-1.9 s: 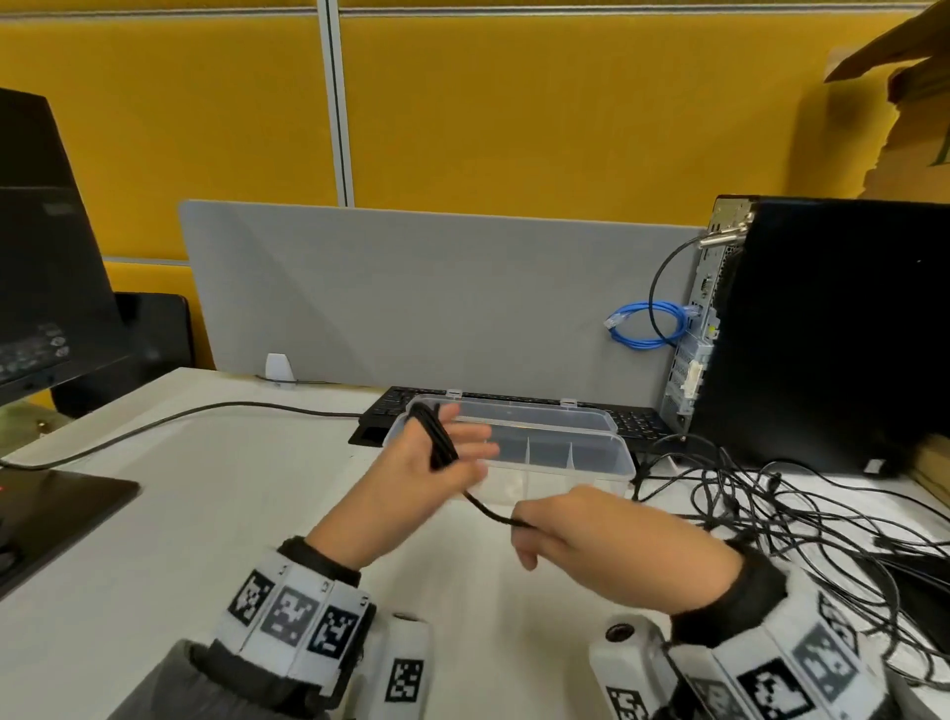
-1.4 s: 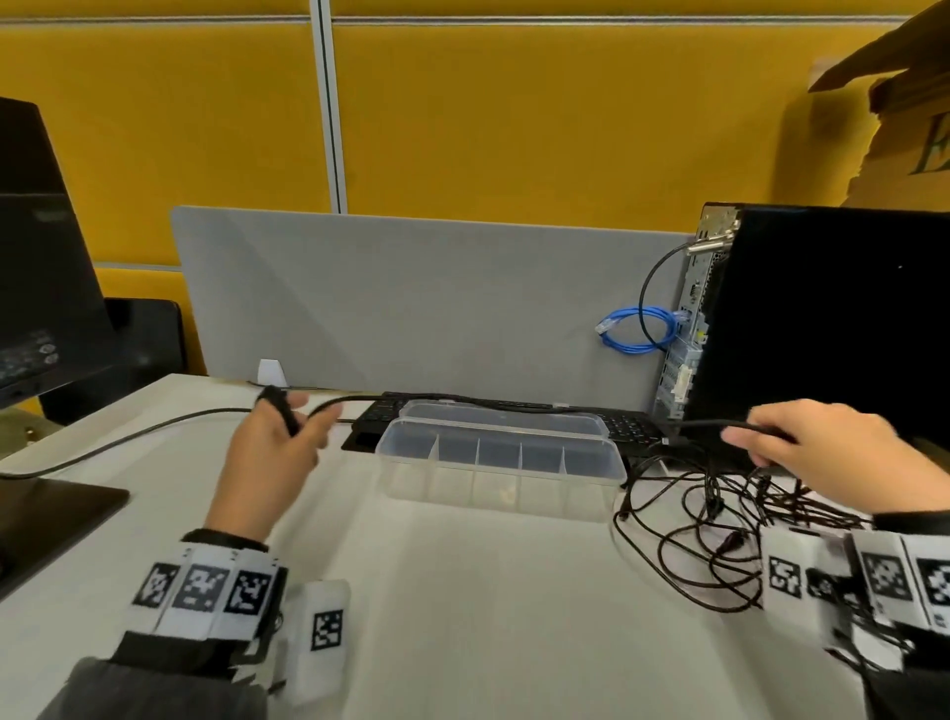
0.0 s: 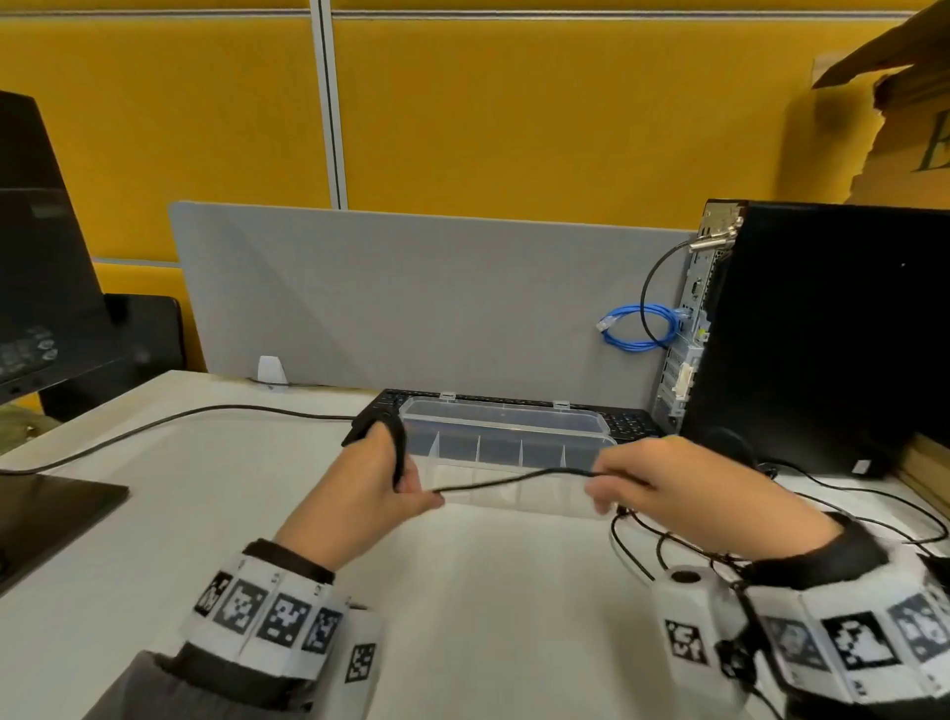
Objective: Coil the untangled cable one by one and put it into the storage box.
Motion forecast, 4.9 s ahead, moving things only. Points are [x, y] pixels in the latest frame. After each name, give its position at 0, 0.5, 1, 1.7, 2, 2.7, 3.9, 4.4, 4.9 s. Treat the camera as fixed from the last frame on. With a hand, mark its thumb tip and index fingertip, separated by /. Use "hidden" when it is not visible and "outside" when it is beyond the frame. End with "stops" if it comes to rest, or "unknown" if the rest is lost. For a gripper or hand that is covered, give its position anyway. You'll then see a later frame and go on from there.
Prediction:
thick black cable: [395, 445] [272, 400] [313, 416] [422, 440] [376, 432] [292, 423] [452, 456] [351, 401] [331, 423]
left hand: [448, 490]/[417, 455] [342, 418]/[311, 425] [359, 419]/[342, 422] [459, 424]/[476, 445] [404, 417]/[415, 438] [330, 410]/[333, 434] [506, 523]/[474, 481] [407, 418]/[381, 409] [366, 420]/[356, 425]
right hand: [575, 478]/[589, 506] [653, 427]/[634, 417] [664, 405]/[644, 407] [446, 577]/[435, 592] [481, 556]/[483, 583] [852, 329]/[835, 371] [522, 498]/[523, 509] [606, 448]/[578, 432] [601, 409]/[568, 426]

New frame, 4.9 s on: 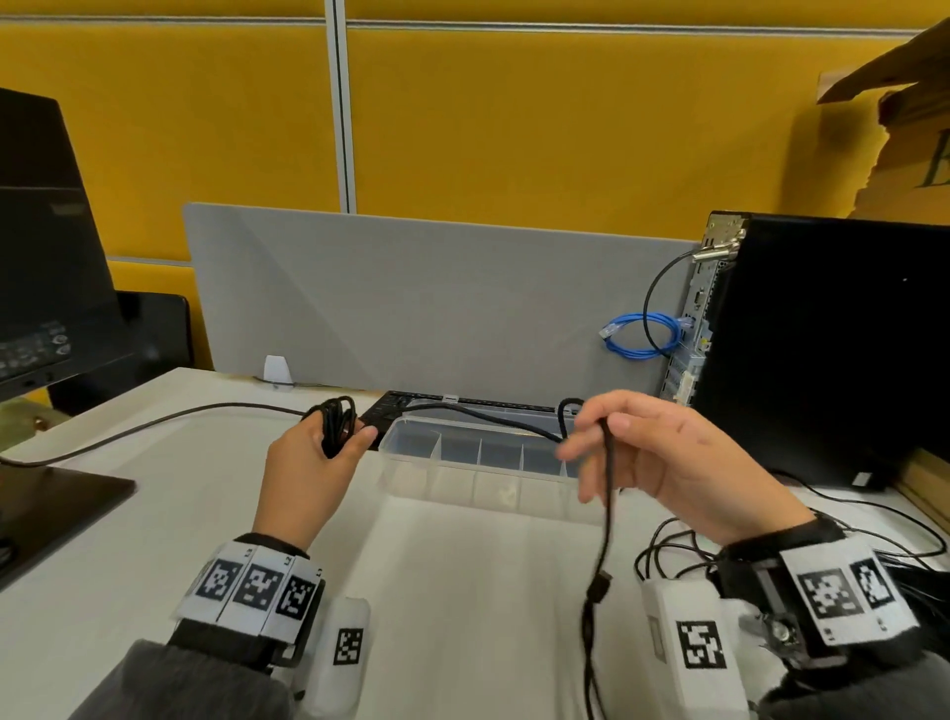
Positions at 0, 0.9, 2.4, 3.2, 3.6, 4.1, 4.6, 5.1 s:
thick black cable: [337, 423] [360, 428] [457, 460] [457, 451] [485, 467] [468, 447] [448, 439] [441, 453]
left hand: [371, 421]/[360, 425] [404, 427]/[379, 453] [492, 491]/[500, 465] [514, 472]/[512, 460] [511, 480]/[505, 520] [492, 463]/[536, 457] [500, 435]/[509, 423] [485, 473]/[456, 497]
right hand: [602, 415]/[568, 431] [794, 383]/[768, 399] [509, 479]/[517, 484] [521, 450]/[511, 425] [512, 459]/[516, 457] [530, 445]/[505, 437] [487, 523]/[481, 529] [615, 415]/[635, 444]

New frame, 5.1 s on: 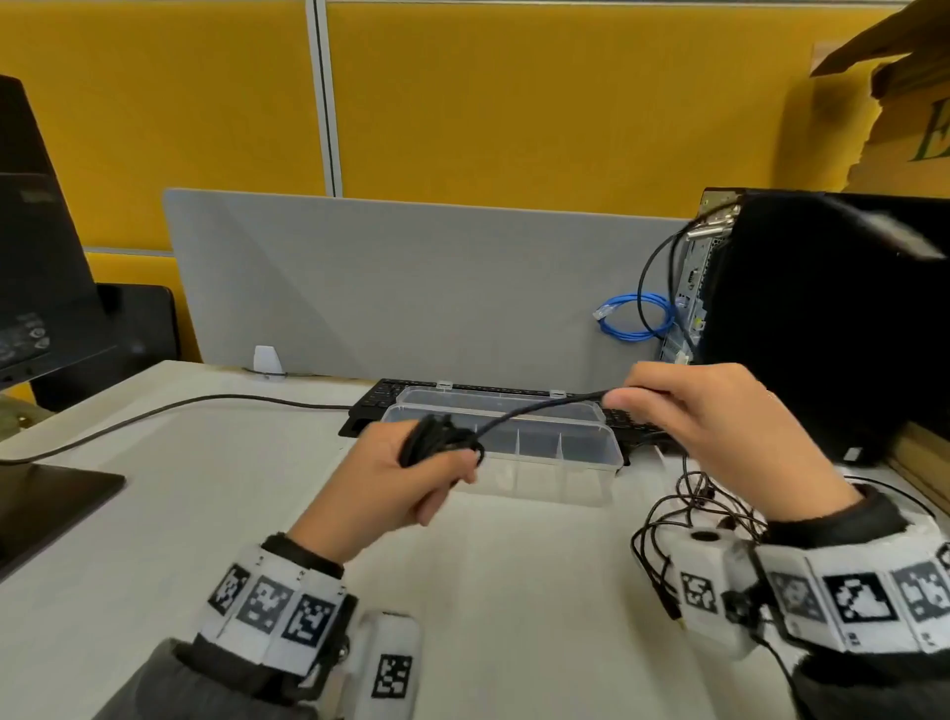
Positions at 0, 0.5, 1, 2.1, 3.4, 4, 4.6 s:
thick black cable: [436, 438] [393, 407] [453, 456] [474, 477] [479, 464] [468, 465] [490, 470]
left hand: [482, 456]/[453, 482] [376, 389]/[387, 423] [489, 425]/[516, 418] [517, 506]/[513, 506] [490, 480]/[484, 416] [451, 417]/[473, 422] [469, 425]/[497, 426]
right hand: [613, 394]/[633, 423] [667, 395]/[676, 379] [493, 456]/[470, 447] [531, 420]/[517, 416] [490, 427]/[494, 456] [521, 431]/[513, 439] [512, 433]/[480, 433]

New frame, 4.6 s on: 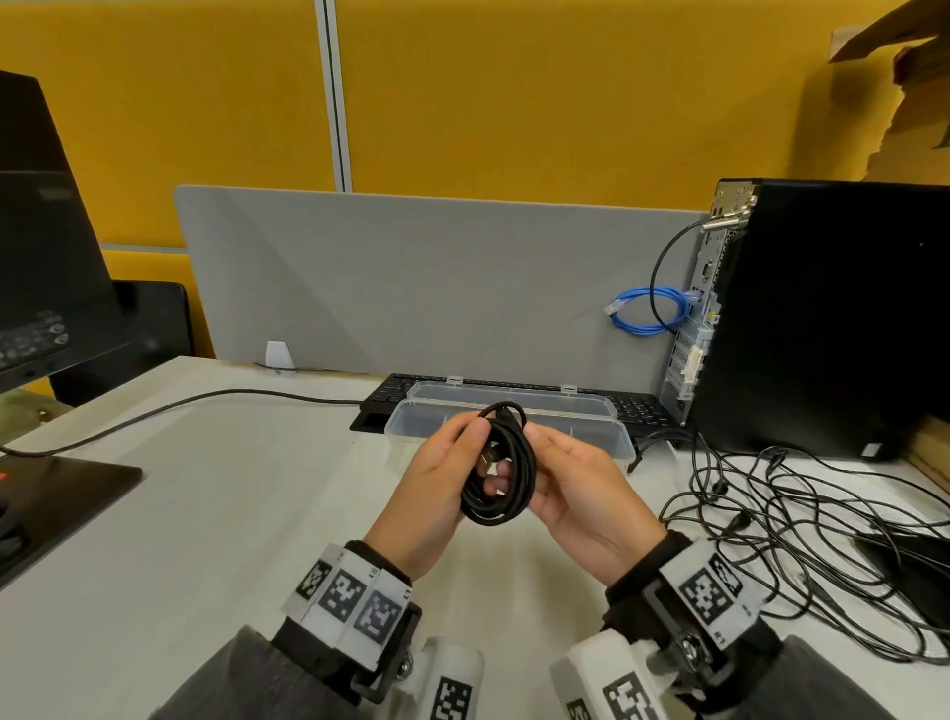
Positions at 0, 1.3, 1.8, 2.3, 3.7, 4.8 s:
thick black cable: [502, 465] [475, 441] [470, 448] [481, 443] [425, 448] [408, 393]
left hand: [482, 419]/[509, 420] [463, 410]/[477, 418] [486, 424]/[472, 412] [506, 440]/[496, 405] [473, 415]/[460, 424] [378, 392]/[385, 388]
right hand: [524, 427]/[492, 428] [498, 446]/[501, 451] [524, 495]/[501, 481] [500, 466]/[490, 490] [454, 475]/[470, 478] [423, 400]/[428, 406]

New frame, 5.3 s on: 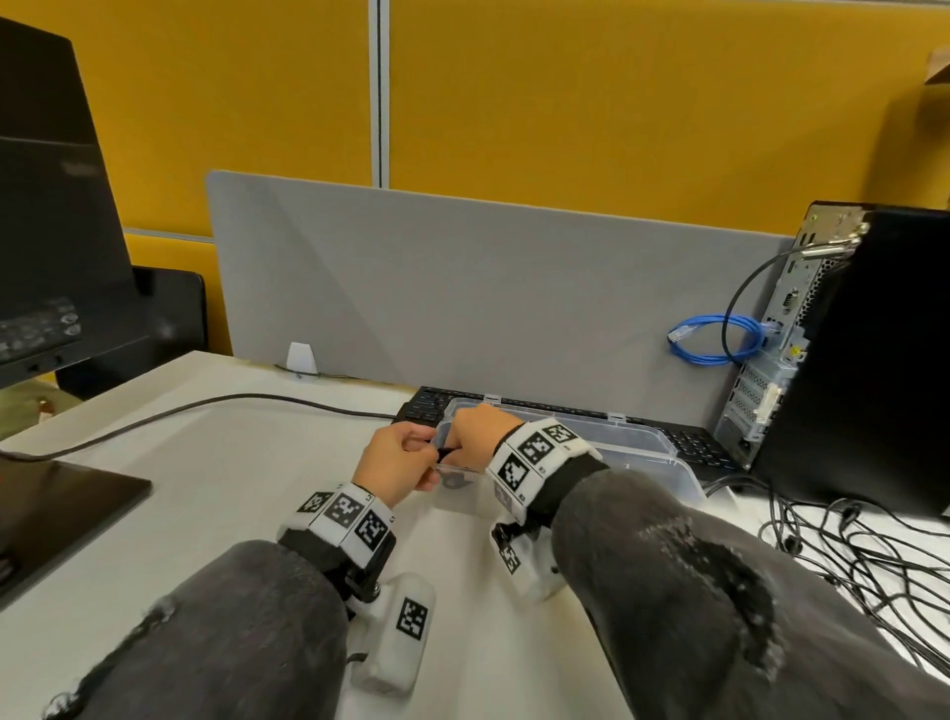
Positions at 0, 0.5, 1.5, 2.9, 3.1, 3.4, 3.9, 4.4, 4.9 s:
thick black cable: [444, 453] hidden hidden [481, 471] stops
thin black cable: hidden hidden [788, 656] [560, 525] [597, 619] [751, 662] [808, 376] [748, 400] [585, 575]
left hand: [430, 449]/[438, 436] [434, 447]/[438, 434] [497, 449]/[492, 426] [431, 346]/[472, 367] [584, 380]/[655, 397] [745, 493]/[709, 534] [578, 440]/[589, 480] [706, 493]/[714, 524] [584, 456]/[618, 446]
right hand: [443, 453]/[455, 451] [451, 463]/[447, 469] [805, 702]/[821, 702] outside [853, 491]/[818, 436] [703, 534]/[721, 604] [904, 406]/[868, 425] [831, 407]/[798, 418] [611, 639]/[571, 629]

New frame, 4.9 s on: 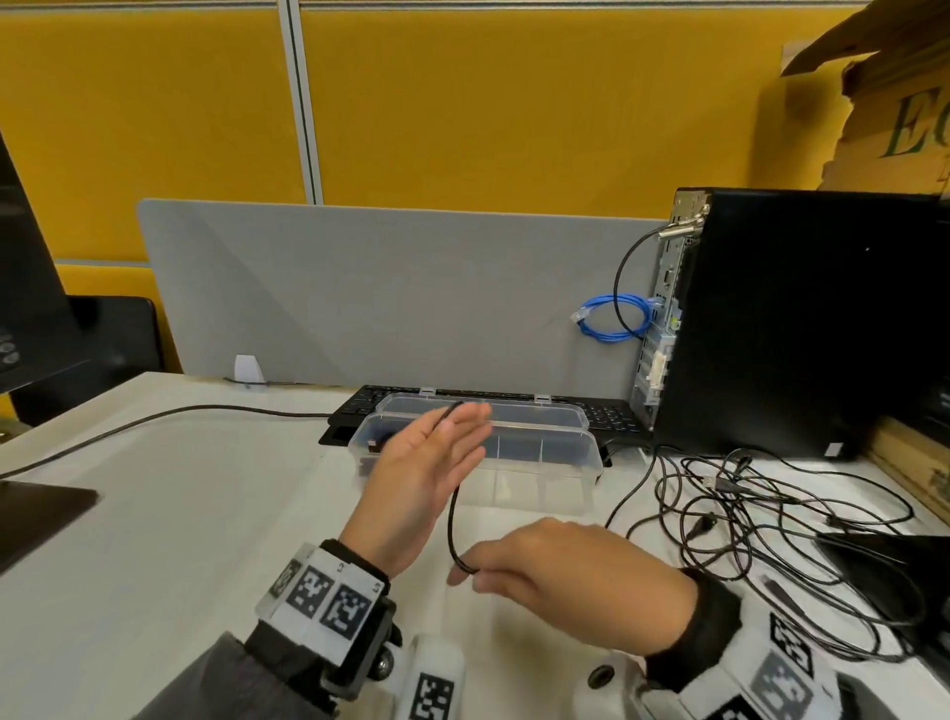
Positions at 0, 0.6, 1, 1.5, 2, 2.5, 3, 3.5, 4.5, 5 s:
thin black cable: [451, 520] [454, 485] [478, 442] [480, 442] [454, 455] [472, 489] [423, 452] [437, 450] [376, 428] [369, 420]
left hand: [454, 422]/[484, 411] [437, 404]/[467, 395] [411, 434]/[385, 470] [398, 415]/[405, 451] [424, 415]/[456, 443] [469, 435]/[515, 478] [413, 401]/[448, 406] [436, 410]/[471, 409] [402, 423]/[397, 423] [384, 414]/[393, 439]
right hand: [463, 565]/[442, 566] [475, 534]/[465, 550] [652, 442]/[665, 468] [595, 434]/[623, 341] [481, 454]/[481, 462] [499, 448]/[495, 461] [459, 527]/[471, 549] [486, 538]/[483, 565] [614, 413]/[632, 442] [628, 465]/[639, 396]

